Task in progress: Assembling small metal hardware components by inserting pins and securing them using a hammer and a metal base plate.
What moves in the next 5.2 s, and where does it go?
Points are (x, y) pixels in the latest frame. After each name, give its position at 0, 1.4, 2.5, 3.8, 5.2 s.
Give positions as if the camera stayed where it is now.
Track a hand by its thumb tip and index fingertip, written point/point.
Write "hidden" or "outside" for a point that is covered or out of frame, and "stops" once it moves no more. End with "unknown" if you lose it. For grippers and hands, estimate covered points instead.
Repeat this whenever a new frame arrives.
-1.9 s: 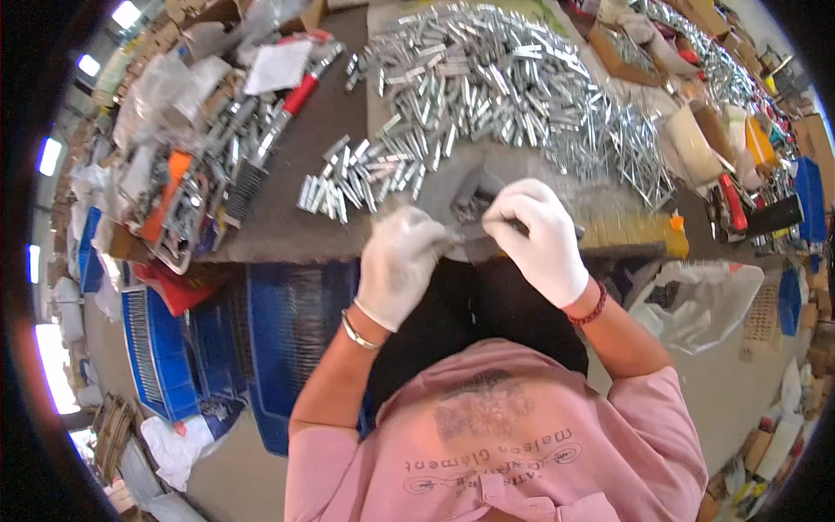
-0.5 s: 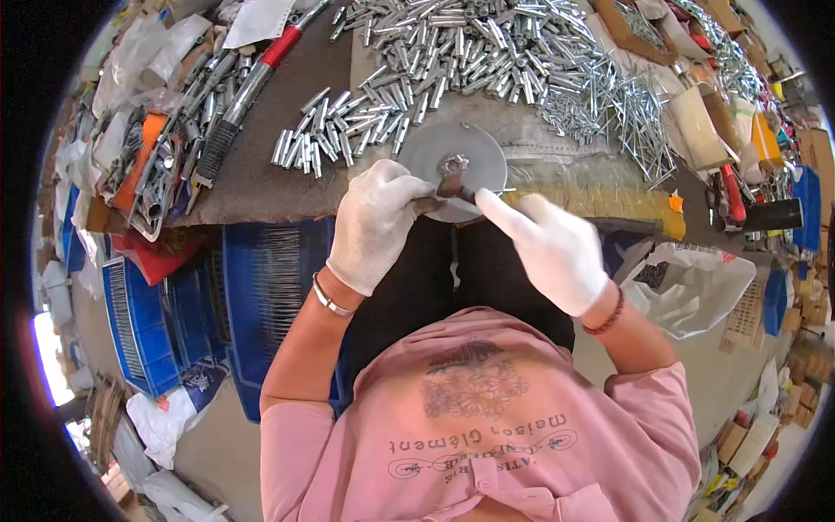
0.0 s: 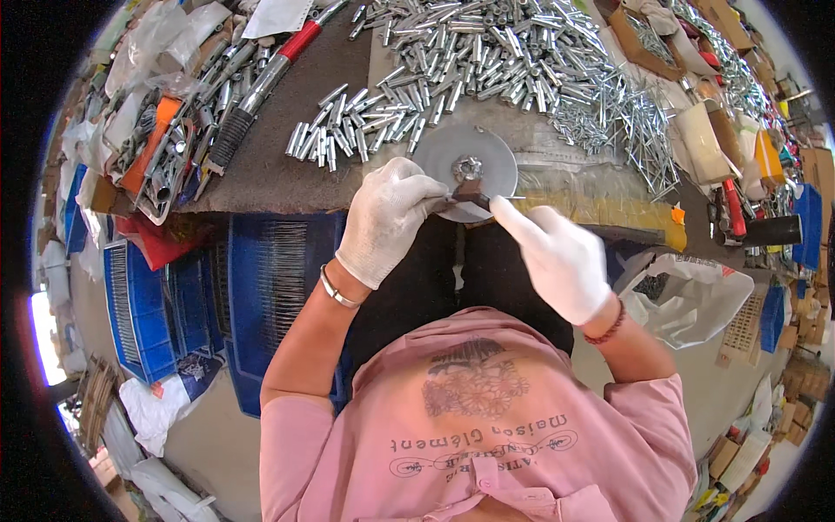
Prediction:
small hammer with dark handle: (483, 201) (497, 150) stops
metal socket with hinged rod: (454, 200) (337, 255) hidden hidden hidden
left hand: (436, 207)/(434, 197) (331, 256)/(317, 234) (317, 174)/(314, 159) (436, 205)/(439, 193) unknown
right hand: (529, 227)/(504, 194) (525, 205)/(512, 167) (519, 206)/(502, 187) (508, 209)/(507, 204) (590, 159)/(592, 158)

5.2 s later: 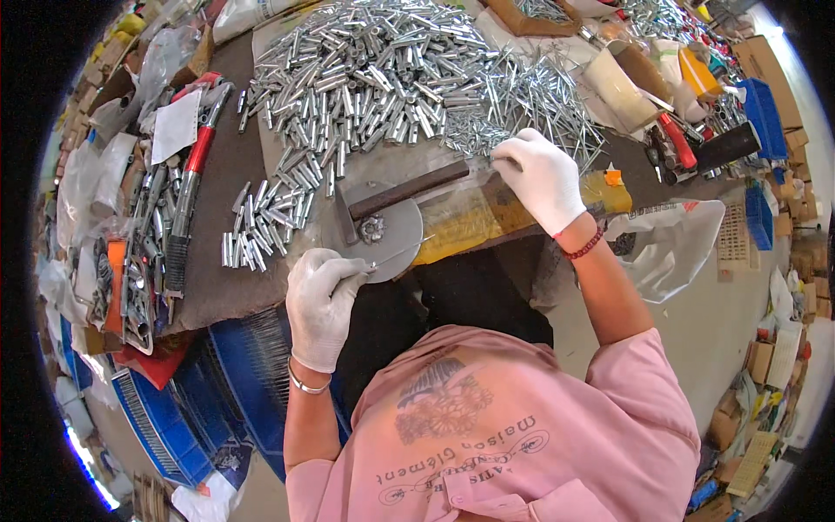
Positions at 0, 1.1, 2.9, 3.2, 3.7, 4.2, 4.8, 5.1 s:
short metal socket: hidden (367, 266) (370, 260) (332, 274) (294, 382) hidden hidden hidden
thin metal rod: hidden hidden (399, 291) (374, 318) hidden hidden hidden hidden
right hand: (501, 160)/(503, 158) (388, 257)/(383, 253) (412, 317)/(406, 308) (416, 303)/(393, 270) (451, 214)/(433, 186) (447, 221)/(427, 200) (440, 253)/(420, 237) (539, 189)/(536, 177)

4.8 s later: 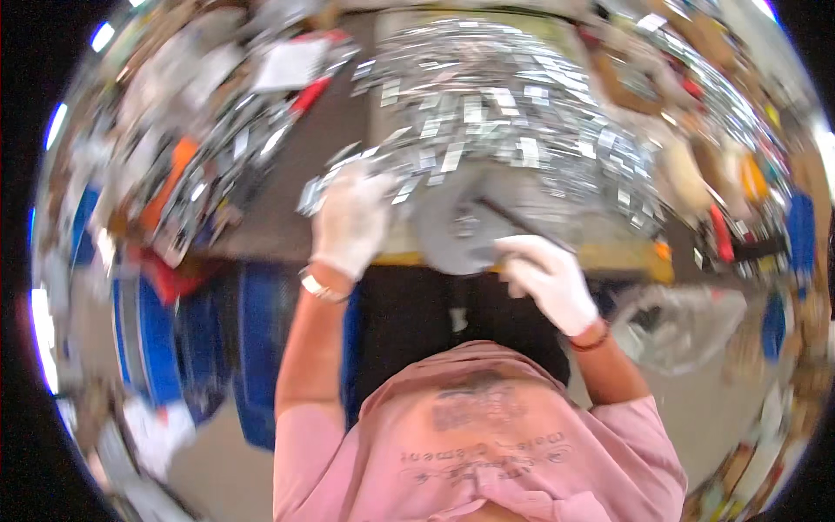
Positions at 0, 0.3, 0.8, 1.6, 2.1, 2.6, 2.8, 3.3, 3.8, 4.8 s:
thin metal rod: hidden hidden hidden hidden (448, 243) (475, 249) (470, 246) (461, 254) (475, 251) hidden
left hand: (379, 195)/(386, 185) (369, 185)/(371, 178) (460, 243)/(470, 232) (465, 228)/(465, 222) (423, 252)/(426, 243) (443, 254)/(442, 242) (437, 252)/(437, 243) (434, 257)/(436, 251) stops
right hand: (511, 265)/(496, 247) (603, 238)/(603, 227) (634, 200)/(635, 177) (509, 227)/(508, 220) (485, 245)/(481, 245) (494, 254)/(494, 250) (492, 250)/(491, 248) (479, 255)/(475, 253) (580, 202)/(580, 204) (468, 253)/(471, 250)

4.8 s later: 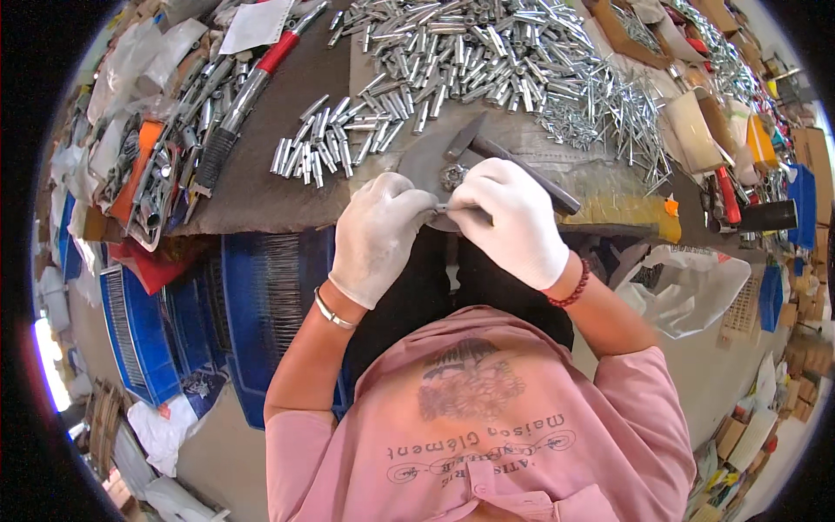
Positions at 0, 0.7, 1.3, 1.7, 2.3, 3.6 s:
small hammer with dark handle: (509, 159) (490, 150) (467, 223) (472, 209) (474, 208) (492, 169)
thin metal rod: hidden (473, 206) (476, 188) (482, 193) hidden (455, 248)
left hand: (423, 216)/(427, 206) (424, 213)/(425, 206) (422, 214)/(421, 204) (424, 215)/(424, 205) (421, 217)/(421, 208) (422, 236)/(410, 197)
right hand: (464, 208)/(467, 206) (501, 188)/(493, 164) (516, 242)/(480, 211) (514, 240)/(487, 207) (526, 235)/(491, 203) (463, 277)/(459, 267)

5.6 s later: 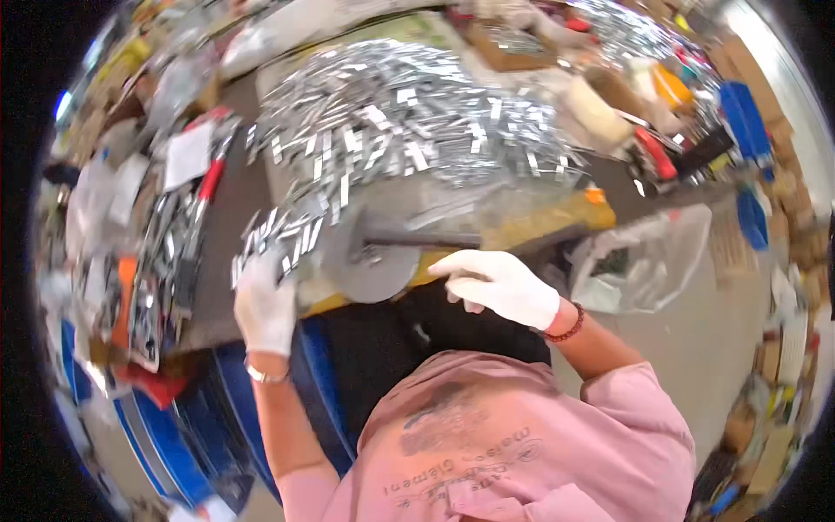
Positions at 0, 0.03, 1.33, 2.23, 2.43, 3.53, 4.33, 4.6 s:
short metal socket: hidden hidden (288, 270) (356, 285) (366, 285) (367, 288) stops
thin metal rod: hidden hidden (409, 255) (379, 276) (394, 276) (386, 282) hidden hidden
left hand: (296, 272)/(285, 250) (288, 276)/(280, 251) (295, 271)/(291, 268) (356, 291)/(351, 288) (373, 290)/(368, 281) (366, 293)/(366, 284) (371, 299)/(369, 293) (367, 300)/(366, 296)
right hand: (454, 285)/(435, 273) (459, 283)/(440, 272) (410, 258)/(403, 255) (399, 271)/(397, 268) (410, 274)/(414, 274) (400, 277)/(400, 276) (494, 178)/(501, 182) (397, 270)/(401, 269)

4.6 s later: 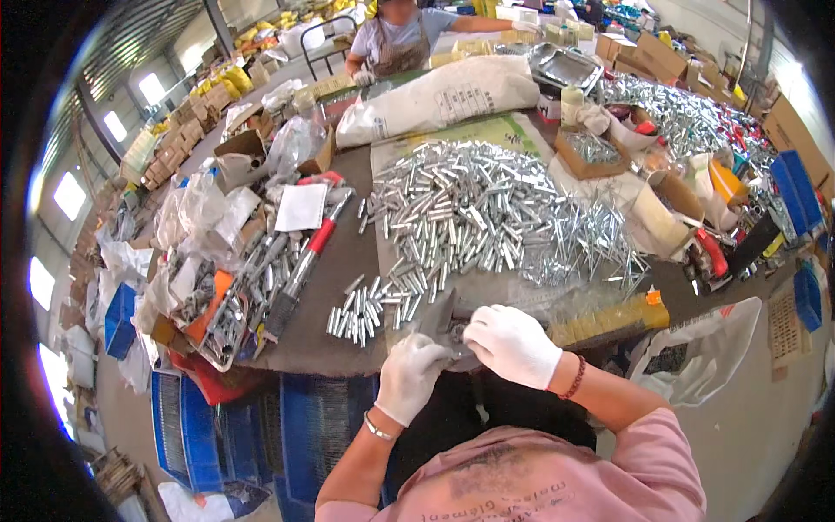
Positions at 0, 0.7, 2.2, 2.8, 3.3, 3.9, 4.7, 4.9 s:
small hammer with dark handle: (463, 317) (463, 317) (482, 339) (479, 337) (491, 328) stops
short metal socket: (447, 356) (451, 348) (452, 349) (452, 345) (448, 359) (430, 364) (326, 424) (334, 450)
thin metal rod: hidden hidden (480, 346) (473, 343) (473, 362) (449, 394) hidden hidden
left hand: (443, 362)/(444, 358) (445, 355)/(445, 349) (449, 356)/(448, 351) (447, 353)/(447, 347) (445, 361)/(444, 354) (441, 381)/(418, 350) (332, 428)/(327, 423) (342, 453)/(333, 451)
right hand: (475, 341)/(480, 340) (470, 344)/(469, 342) (522, 362)/(488, 341) (518, 361)/(489, 335) (490, 370)/(498, 364) (463, 407)/(455, 386) (602, 279)/(594, 263) (591, 271)/(582, 260)

